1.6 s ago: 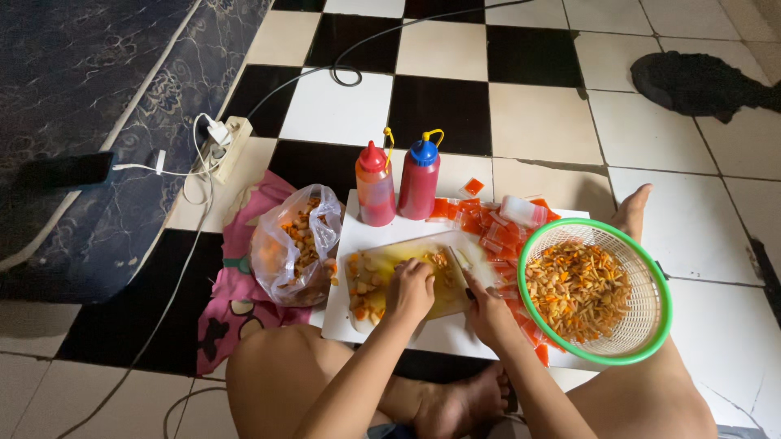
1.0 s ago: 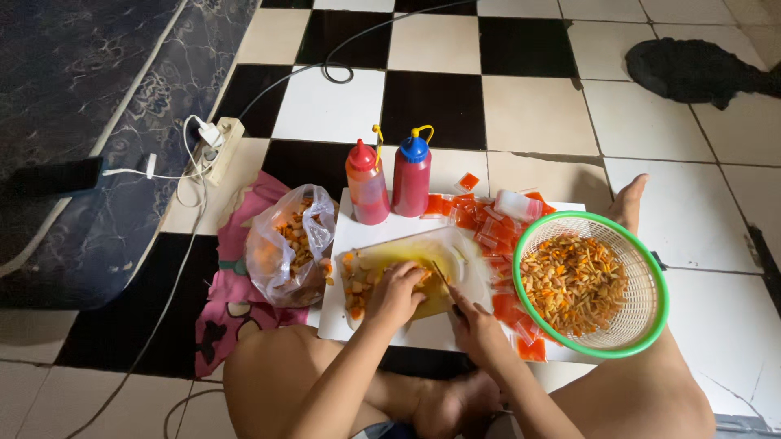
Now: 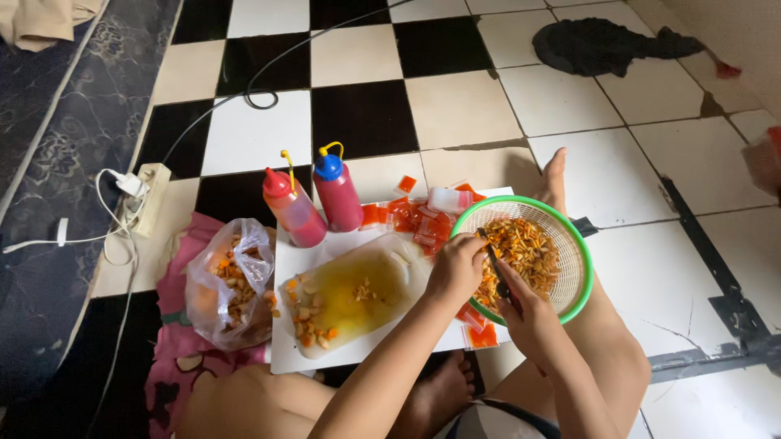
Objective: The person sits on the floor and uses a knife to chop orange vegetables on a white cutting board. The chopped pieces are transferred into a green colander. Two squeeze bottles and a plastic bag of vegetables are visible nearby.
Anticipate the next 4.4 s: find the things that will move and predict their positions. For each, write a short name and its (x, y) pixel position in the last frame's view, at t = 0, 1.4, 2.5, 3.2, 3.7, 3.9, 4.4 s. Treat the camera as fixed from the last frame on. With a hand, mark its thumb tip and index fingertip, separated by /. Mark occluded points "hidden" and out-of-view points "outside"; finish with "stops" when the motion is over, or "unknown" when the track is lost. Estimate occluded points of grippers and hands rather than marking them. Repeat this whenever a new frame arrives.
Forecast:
kitchen knife: (494, 262) (383, 300) (405, 290) (507, 268) (405, 299) (386, 309) (394, 311)
handful of chopped orange vegetable: (364, 290) (363, 309) (382, 278) (488, 264) hidden hidden hidden
left hand: (478, 252)/(484, 240) (378, 312)/(371, 293) (386, 276)/(392, 268) (481, 265)/(490, 255) (362, 294)/(362, 280) (370, 308)/(365, 296) (377, 304)/(371, 304)
right hand: (502, 302)/(499, 262) (392, 330)/(390, 299) (417, 327)/(410, 287) (514, 310)/(514, 272) (423, 337)/(410, 300) (397, 334)/(390, 308) (406, 342)/(400, 311)

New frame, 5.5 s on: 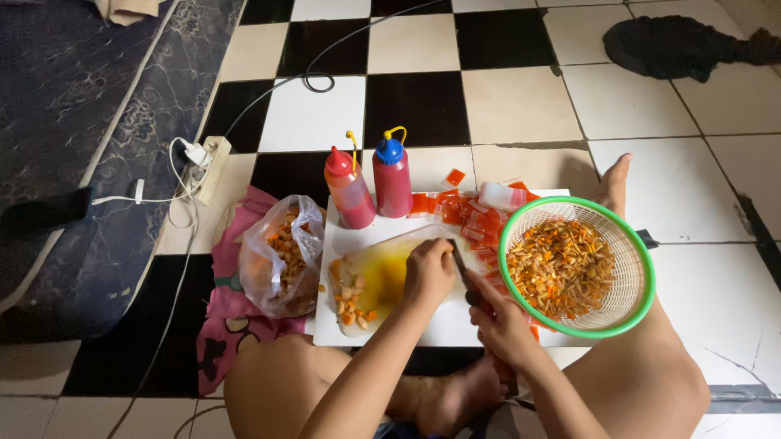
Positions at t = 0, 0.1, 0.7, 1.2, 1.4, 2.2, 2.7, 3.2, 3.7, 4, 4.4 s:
kitchen knife: (461, 266) (482, 256) (540, 273) (541, 275) (545, 263) (414, 277) (406, 273) (436, 263) (432, 265) (442, 259) (426, 276)
pile of orange vegetable chunks: (349, 299) (349, 299) (349, 299) (358, 303) (354, 301) (356, 298) (346, 292) (365, 286) (386, 287) (373, 282) (357, 292)
left hand: (444, 257)/(450, 253) (464, 245)/(470, 241) (516, 256)/(526, 251) (390, 292)/(386, 278) (377, 320)/(373, 291) (365, 305)/(367, 298) (384, 293)/(365, 268) (405, 261)/(408, 255) (389, 302)/(383, 281) (415, 285)/(401, 263) (391, 278)/(389, 279)
right hand: (475, 314)/(470, 272) (495, 306)/(489, 262) (555, 301)/(542, 272) (569, 297)/(547, 278) (572, 295)/(550, 264) (432, 305)/(418, 277) (423, 303)/(410, 274) (445, 291)/(439, 262) (443, 295)/(435, 265) (453, 288)/(445, 258) (444, 311)/(433, 280)

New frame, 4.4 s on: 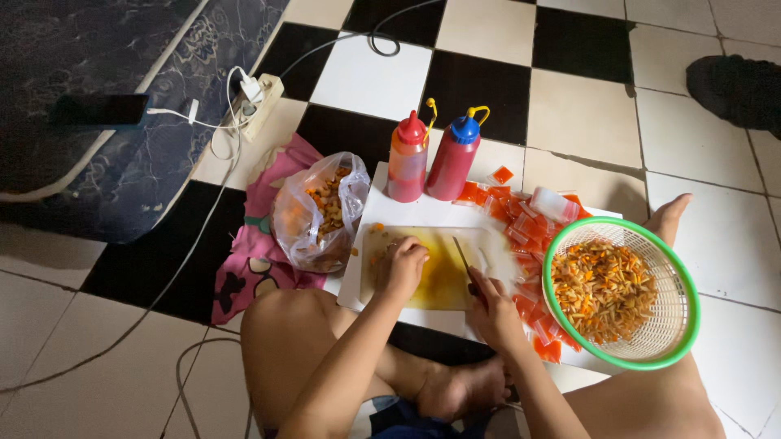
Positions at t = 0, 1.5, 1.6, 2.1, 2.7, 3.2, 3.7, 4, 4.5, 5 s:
kitchen knife: (465, 263) (460, 274) (460, 271) (462, 268) (461, 276) (462, 283) (456, 280) (465, 277) (452, 276) (451, 274)
left hand: (428, 257)/(426, 257) (442, 257)/(444, 251) (442, 256)/(445, 254) (445, 261)/(446, 257) (440, 257)/(442, 258) (440, 260)/(438, 262) (441, 263)/(439, 260) (431, 261)/(440, 257) stops
right hand: (475, 301)/(471, 269) (468, 306)/(464, 277) (470, 305)/(465, 275) (472, 300)/(466, 271) (470, 306)/(467, 276) (471, 316)/(470, 287) (461, 310)/(461, 283) (477, 315)/(473, 282) (456, 298)/(455, 270) (459, 300)/(455, 273)

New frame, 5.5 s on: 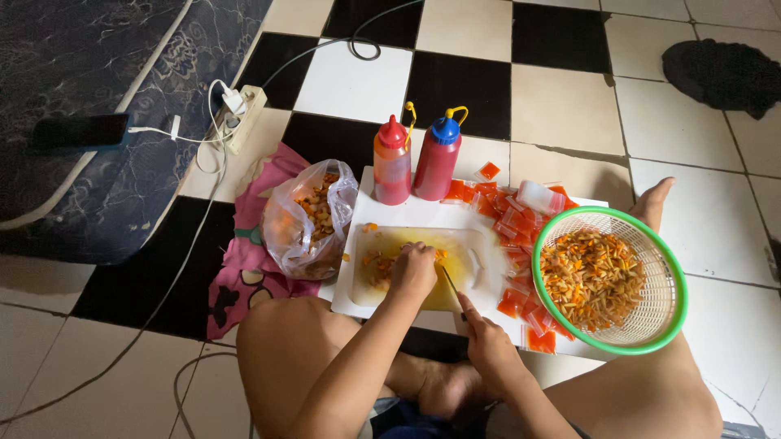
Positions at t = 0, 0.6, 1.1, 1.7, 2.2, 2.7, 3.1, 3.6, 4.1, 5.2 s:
kitchen knife: (453, 287) (445, 278) (459, 274) (454, 274) (448, 277) (449, 280) (442, 278) (443, 275) (450, 290) (437, 276)
pile of orange vegetable chunks: (379, 270) (379, 270) (398, 262) (377, 266) stops
left hand: (428, 262)/(429, 259) (432, 258)/(431, 260) (403, 244)/(415, 237) (418, 263)/(425, 260) (424, 259)/(435, 264) (427, 264)/(434, 264) (424, 253)/(425, 255) (422, 260)/(426, 260) (412, 265)/(424, 261) (391, 259)/(396, 255)
right hand: (470, 326)/(461, 296) (450, 299)/(446, 271) (477, 310)/(470, 278) (467, 304)/(461, 275) (460, 311)/(454, 280) (466, 313)/(456, 282) (456, 313)/(448, 283) (455, 306)/(447, 280) (465, 328)/(456, 293) (451, 309)/(442, 278)

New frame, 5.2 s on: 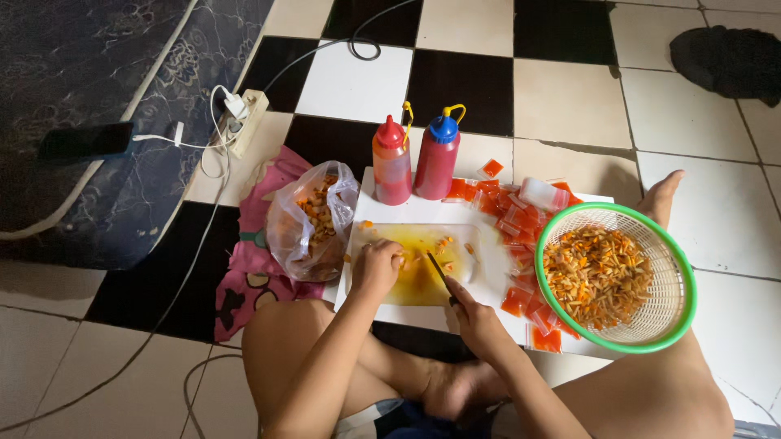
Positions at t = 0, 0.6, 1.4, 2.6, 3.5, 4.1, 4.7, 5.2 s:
pile of orange vegetable chunks: (384, 261) (368, 268) stops
left hand: (396, 258)/(401, 254) (413, 253)/(418, 252) (415, 259)/(422, 260) (413, 264)/(418, 262) (409, 266)/(419, 258) (408, 265)/(414, 259) (410, 266)/(410, 259) (408, 259)/(412, 257)
right hand: (456, 307)/(447, 277) (466, 305)/(462, 273) (456, 307)/(447, 273) (445, 305)/(436, 279) (451, 310)/(444, 278) (453, 320)/(443, 285) (438, 302)/(430, 273) (447, 311)/(439, 279)

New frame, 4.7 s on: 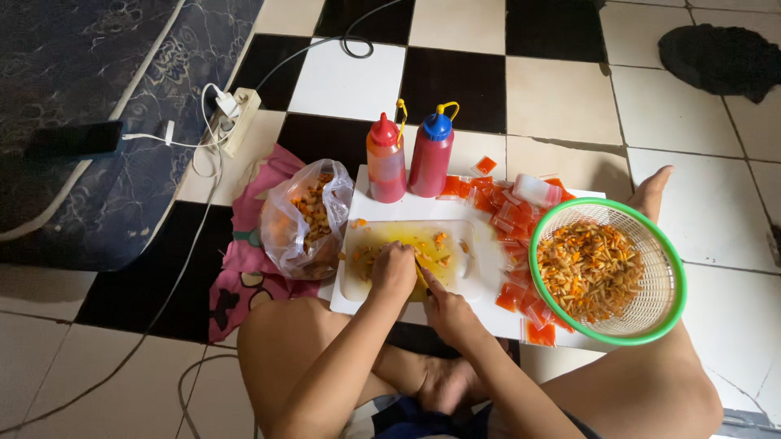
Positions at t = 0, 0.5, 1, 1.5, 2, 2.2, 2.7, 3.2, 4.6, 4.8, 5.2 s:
kitchen knife: (423, 277) (427, 272) (421, 280) (420, 276) (441, 272) (439, 269) (436, 269) (432, 269) (420, 274) (418, 277) (472, 252)
left hand: (404, 263)/(405, 256) (403, 256)/(406, 254) (404, 257)/(404, 254) (407, 273)/(399, 274) (401, 301)/(395, 299) (398, 299)/(402, 293) (380, 271)/(387, 268) (397, 264)/(392, 264) (401, 256)/(401, 257) (404, 252)/(399, 255) (441, 248)/(442, 229)
right hand: (433, 298)/(424, 269) (442, 306)/(434, 275) (432, 309)/(428, 277) (437, 306)/(425, 277) (454, 303)/(449, 273) (453, 301)/(449, 273) (452, 303)/(447, 274) (447, 302)/(441, 272) (432, 300)/(423, 272) (433, 309)/(424, 280) (478, 284)/(475, 253)

